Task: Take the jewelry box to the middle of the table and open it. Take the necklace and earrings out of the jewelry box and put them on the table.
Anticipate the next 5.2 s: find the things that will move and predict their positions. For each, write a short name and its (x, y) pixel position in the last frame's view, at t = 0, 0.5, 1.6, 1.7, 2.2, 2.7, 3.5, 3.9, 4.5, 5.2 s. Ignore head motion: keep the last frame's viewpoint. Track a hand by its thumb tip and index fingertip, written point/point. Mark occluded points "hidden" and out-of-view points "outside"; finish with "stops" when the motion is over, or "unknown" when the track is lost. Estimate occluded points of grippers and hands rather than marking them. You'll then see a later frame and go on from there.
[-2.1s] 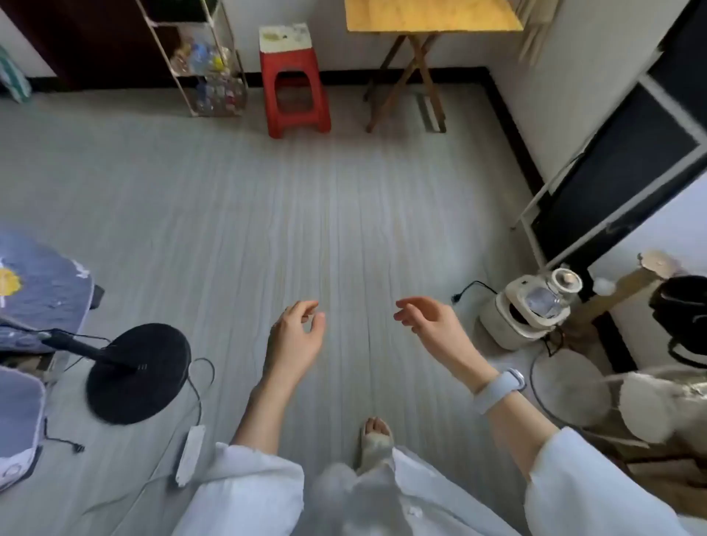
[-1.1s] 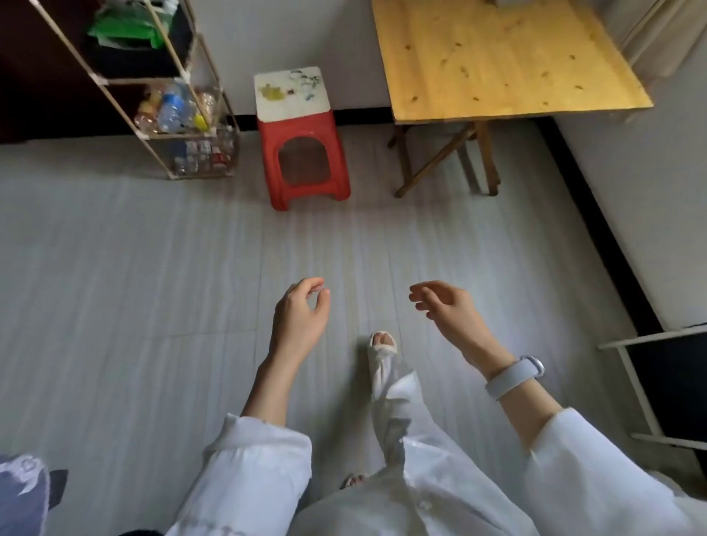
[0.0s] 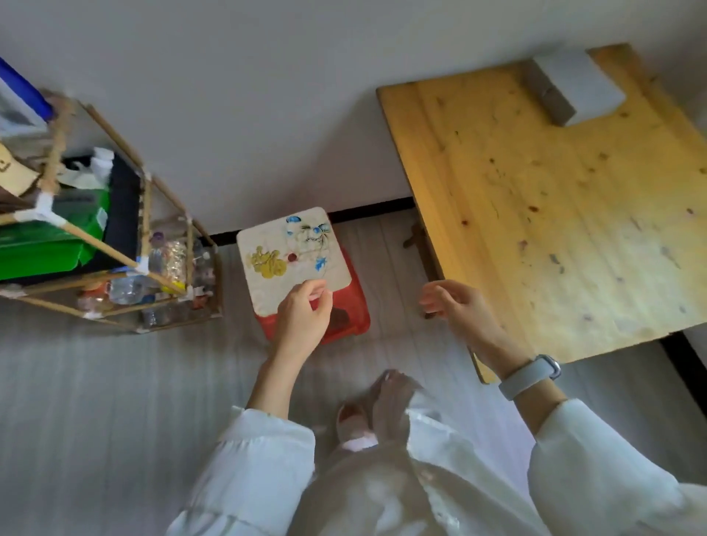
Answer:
gray jewelry box: (573, 86) (573, 86) (573, 86) (573, 86) (560, 94) (494, 122) (487, 125) (487, 128) (502, 123) (498, 130)
left hand: (327, 285)/(328, 277) (392, 159)/(393, 158) (536, 65)/(537, 48) (543, 72)/(539, 50) (532, 87)/(529, 64) (462, 116)/(460, 91) (452, 118)/(451, 94) (452, 99)/(454, 90) (526, 23)/(538, 17) (528, 24)/(541, 17)
right hand: (434, 283)/(418, 286) (459, 161)/(445, 166) (562, 102)/(570, 108) (564, 101)/(585, 106) (553, 111)/(584, 113) (481, 140)/(515, 138) (483, 122)/(497, 122) (491, 142)/(514, 140) (557, 88)/(594, 68) (529, 45)/(532, 54)

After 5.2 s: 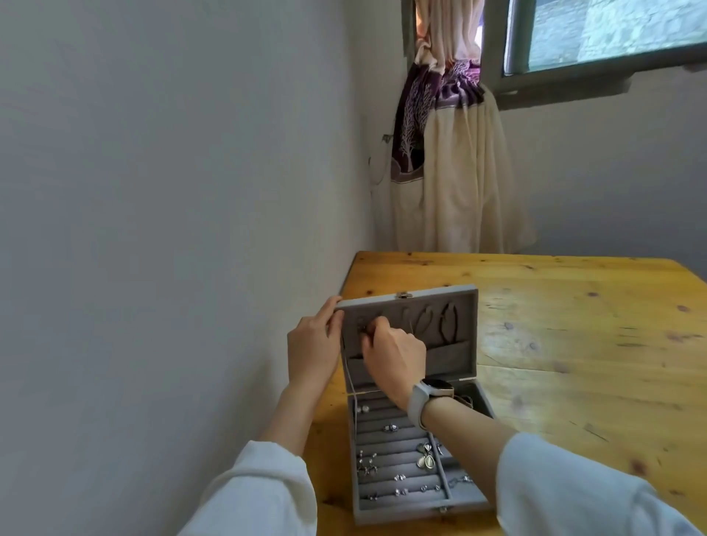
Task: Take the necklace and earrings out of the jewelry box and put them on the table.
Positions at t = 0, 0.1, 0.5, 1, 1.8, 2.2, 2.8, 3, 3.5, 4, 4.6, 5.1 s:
silver chain necklace with cross pendant: (367, 329) (366, 331) (377, 326) (503, 330) outside outside (625, 464) (626, 470) (595, 462) (589, 456) (575, 412) (575, 412)
left hand: (337, 309)/(337, 292) (336, 310)/(336, 292) (337, 307)/(337, 290) (363, 304)/(374, 293) outside outside (601, 504)/(603, 495) (606, 510)/(605, 495) (614, 510)/(593, 498) (610, 516)/(599, 504) (505, 425)/(501, 406) (355, 332)/(349, 287)
right hand: (366, 323)/(374, 324) (367, 323)/(373, 325) (366, 272)/(367, 276) (452, 230)/(452, 235) outside outside (658, 418)/(639, 402) (653, 465)/(631, 439) (583, 421)/(569, 387) (577, 406)/(557, 375) (555, 397)/(530, 379) (383, 321)/(390, 316)

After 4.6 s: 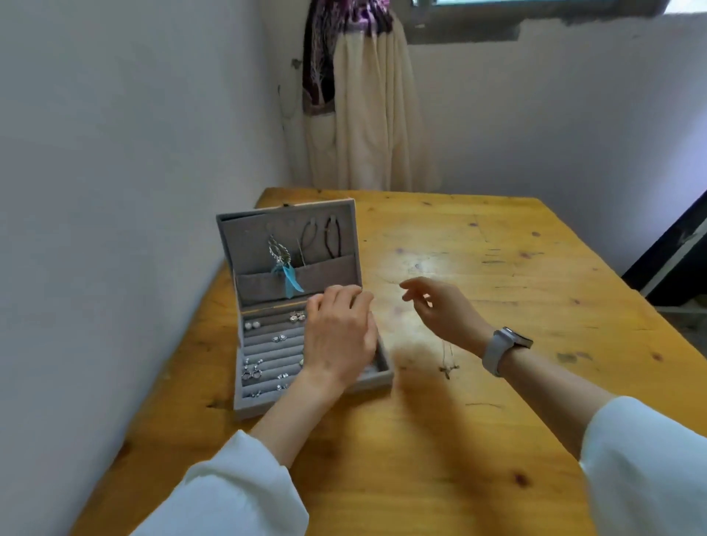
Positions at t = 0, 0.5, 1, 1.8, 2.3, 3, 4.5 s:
blue feather earrings: (284, 267) (284, 267) (270, 238) (359, 285) (498, 375) (495, 340) (492, 337)
left hand: (371, 317)/(373, 305) (242, 249)/(233, 203) (235, 252)/(227, 208) (284, 271)/(274, 232) (469, 356)/(465, 330) (509, 385)/(499, 360) (254, 267)/(239, 220)
right hand: (419, 295)/(402, 284) (268, 236)/(279, 234) (271, 238)/(279, 238) (360, 256)/(359, 257) (485, 345)/(493, 351) (518, 336)/(494, 316) (293, 231)/(297, 234)

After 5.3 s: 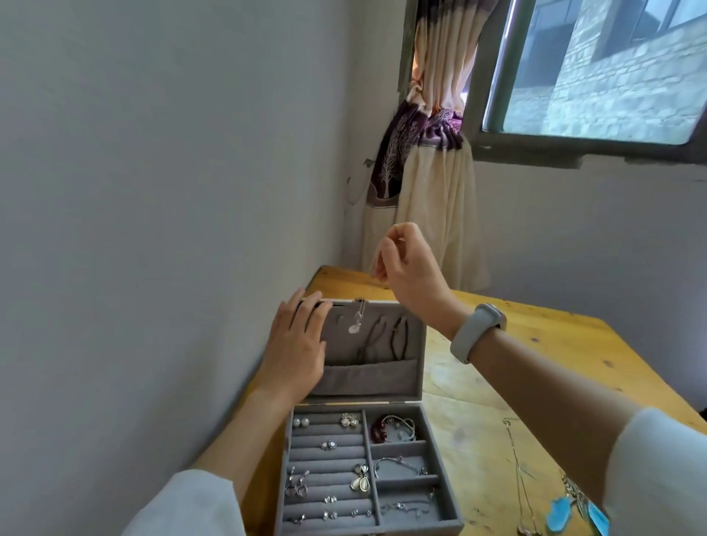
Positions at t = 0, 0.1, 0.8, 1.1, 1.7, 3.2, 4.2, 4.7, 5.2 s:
thin silver necklace with pale pendant: (360, 309) (362, 319) outside outside outside (652, 513) (634, 469) stops
brown cord necklace with round pendant: (373, 337) (373, 337) (373, 337) (373, 337) (373, 337) (373, 337) (373, 337) (376, 335) (389, 303)
left hand: (321, 350)/(326, 303) (336, 336)/(336, 301) outside/(642, 527) outside outside outside (342, 336)/(338, 288) (329, 352)/(330, 304) (349, 325)/(344, 281)
right hand: (384, 238)/(380, 242) (393, 237)/(391, 243) (620, 494)/(576, 465) outside outside (648, 484)/(630, 446) (404, 331)/(399, 322) (382, 321)/(380, 329) (403, 245)/(402, 250)

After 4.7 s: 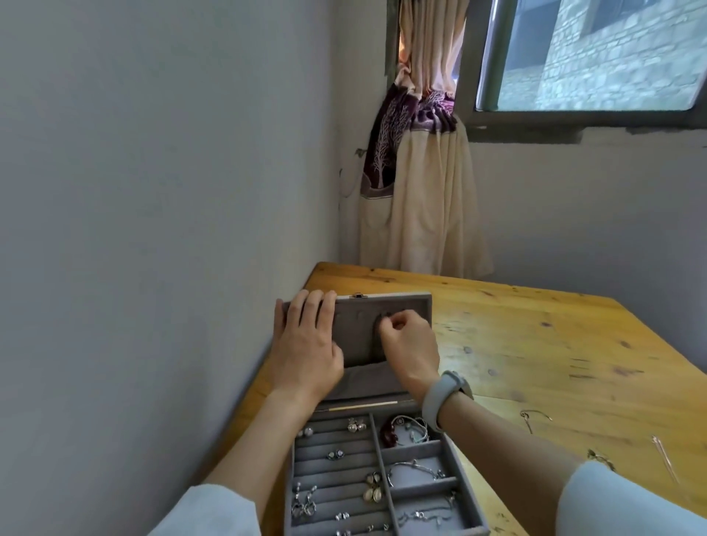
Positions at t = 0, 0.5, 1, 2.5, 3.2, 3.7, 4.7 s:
brown cord necklace with round pendant: (379, 332) (390, 296) (467, 290) outside outside outside outside
left hand: (329, 353)/(327, 301) (349, 322)/(340, 276) (446, 358)/(456, 349) outside outside outside outside
right hand: (385, 315)/(382, 324) (401, 231)/(401, 236) (526, 171)/(512, 177) outside outside outside outside/(704, 423)

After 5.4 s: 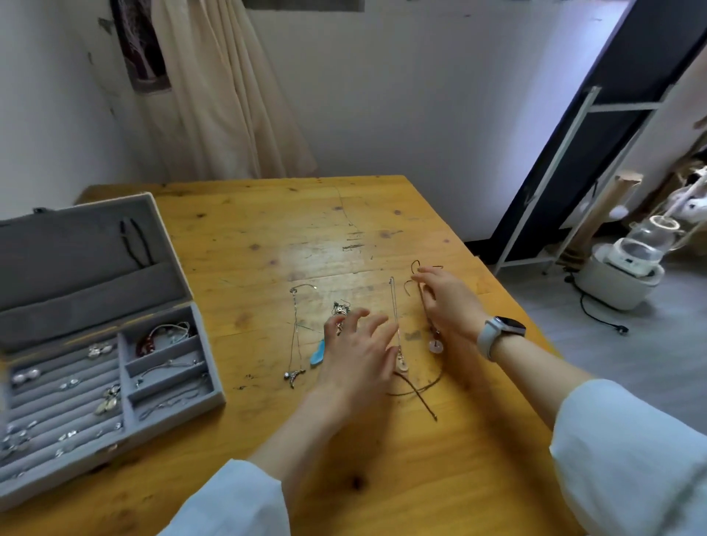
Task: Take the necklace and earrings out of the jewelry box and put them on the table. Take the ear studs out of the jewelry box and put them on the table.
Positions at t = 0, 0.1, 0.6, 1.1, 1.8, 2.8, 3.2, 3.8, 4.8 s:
gray jewelry box: (97, 337) (97, 337) (132, 344) (146, 341) (116, 334) (92, 337) stops
dark red braided cord necklace: (136, 243) (136, 243) (136, 243) (130, 235) (50, 147) (257, 364) (235, 358) (244, 359) (237, 340)
left hand: (391, 348)/(391, 341) (368, 340)/(368, 332) (68, 254)/(37, 198) (52, 260)/(7, 199) (29, 211)/(12, 170) (243, 418)/(242, 384) (247, 426)/(238, 399) (252, 474)/(256, 419) (5, 399)/(4, 367)
right hand: (422, 286)/(410, 274) (409, 285)/(395, 273) (168, 240)/(169, 232) (126, 238)/(147, 241) (37, 36)/(24, 38) (279, 294)/(270, 289) (272, 281)/(263, 273) (247, 328)/(242, 303) (32, 365)/(38, 354)

